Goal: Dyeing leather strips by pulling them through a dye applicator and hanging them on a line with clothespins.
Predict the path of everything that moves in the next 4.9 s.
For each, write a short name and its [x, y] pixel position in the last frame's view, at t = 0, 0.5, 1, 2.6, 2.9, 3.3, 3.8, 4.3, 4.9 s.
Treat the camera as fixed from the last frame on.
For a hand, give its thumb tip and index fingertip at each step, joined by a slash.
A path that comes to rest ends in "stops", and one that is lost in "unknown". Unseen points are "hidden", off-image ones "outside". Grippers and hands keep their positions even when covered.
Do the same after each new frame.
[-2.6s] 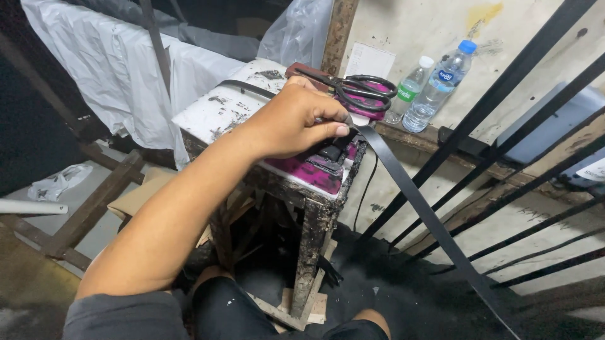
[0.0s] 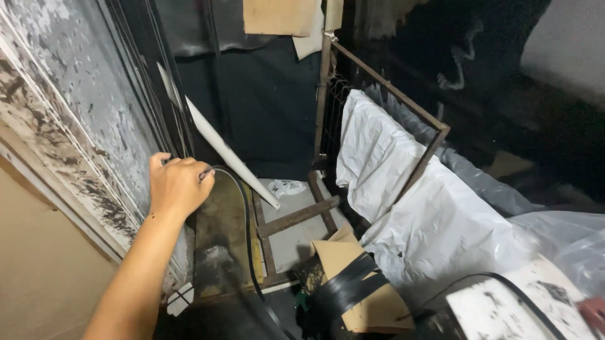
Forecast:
long black leather strip: [251, 255] [203, 177] [217, 222] [157, 10] outside [178, 0] outside [181, 0] outside
left hand: [212, 173]/[205, 175] [176, 127]/[171, 126] [124, 96]/[115, 103] outside outside outside outside outside outside

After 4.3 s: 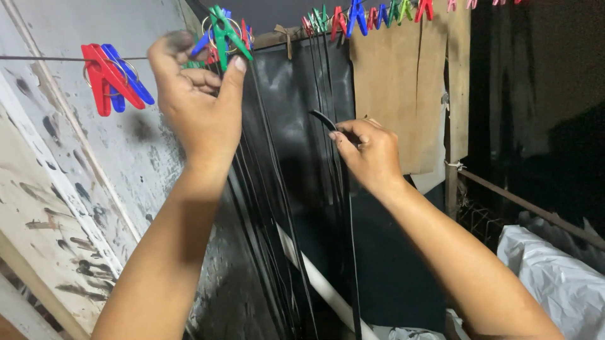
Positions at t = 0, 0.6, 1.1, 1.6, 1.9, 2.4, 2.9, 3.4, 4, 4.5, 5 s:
long black leather strip: [354, 255] [348, 236] [351, 228] [344, 228] [338, 229] [310, 230] [293, 220] [300, 215] [288, 213] [296, 200] [298, 203]
blue plastic clothespin: [204, 40] [222, 32] [235, 39] [236, 41] [228, 42] [209, 55] [209, 55] [209, 55] [209, 55] [209, 55] hidden
left hand: [237, 63]/[186, 39] [214, 63]/[212, 21] [227, 55]/[222, 37] [229, 57]/[227, 27] [222, 62]/[223, 20] [224, 137]/[212, 87] [188, 235]/[167, 205] [186, 247]/[170, 227] [182, 248]/[171, 237] [182, 248]/[175, 236] [172, 238]/[171, 242]
right hand: [333, 134]/[336, 130] [319, 85]/[320, 77] [309, 56]/[306, 52] [299, 58]/[293, 52] [292, 67]/[288, 58] [282, 113]/[266, 81] [285, 95]/[264, 71] [280, 96]/[264, 69] [283, 101]/[272, 71] [283, 115]/[274, 80] [279, 131]/[275, 95]

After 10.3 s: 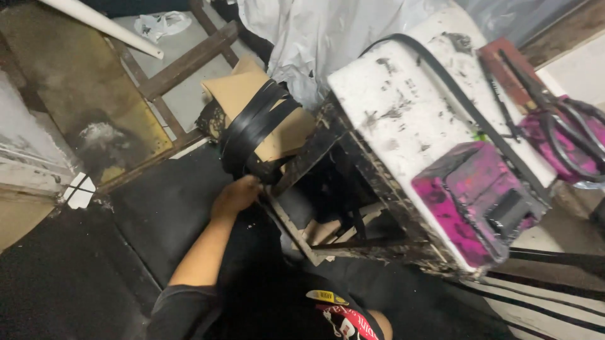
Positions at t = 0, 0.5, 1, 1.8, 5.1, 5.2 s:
left hand: [261, 187]/[258, 182] [251, 147]/[242, 138] [256, 157]/[250, 152] [249, 156]/[247, 153] [205, 193]/[190, 189] [259, 209]/[260, 201]

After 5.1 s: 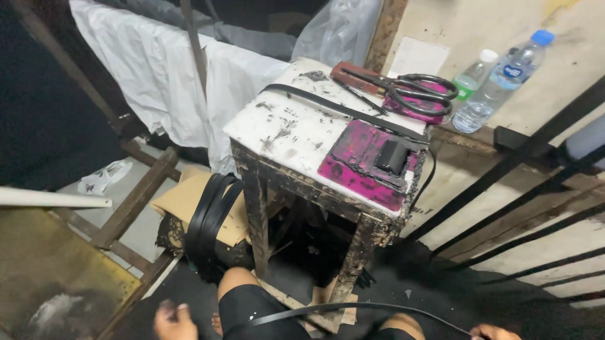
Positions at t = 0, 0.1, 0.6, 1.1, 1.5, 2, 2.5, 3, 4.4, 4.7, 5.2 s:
long black leather strip: hidden [352, 302] [386, 306] [376, 258] [386, 230] [347, 183] [289, 65] [271, 102] [195, 64] [199, 101] [262, 112]
left hand: [184, 305]/[167, 309] [243, 292]/[241, 284] [374, 311]/[378, 308] [321, 269]/[329, 252] [289, 273]/[293, 270] [235, 244]/[241, 238] [193, 137]/[188, 122] [193, 133]/[191, 119] [129, 110]/[126, 99] [137, 123]/[140, 115] [258, 120]/[260, 103]

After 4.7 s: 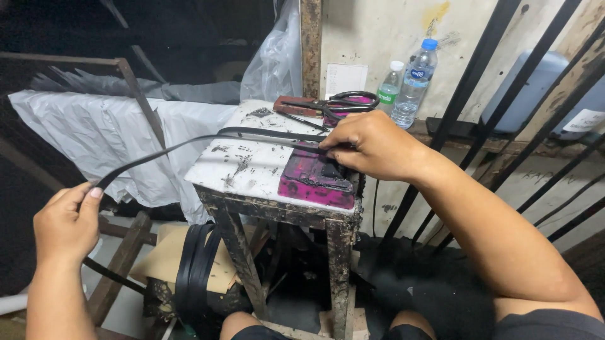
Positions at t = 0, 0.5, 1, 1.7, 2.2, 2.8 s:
long black leather strip: [151, 157] [211, 152] [208, 154] [213, 153] [345, 159] [383, 165]
left hand: [95, 192]/[97, 184] [211, 161]/[209, 145] [282, 150]/[286, 143] [307, 154]/[312, 147] [318, 161]/[319, 150] [317, 161]/[318, 156]
right hand: [330, 156]/[318, 148] [333, 154]/[324, 151] [339, 152]/[331, 148] [387, 157]/[383, 155] [442, 171]/[437, 169] [532, 191]/[532, 184]

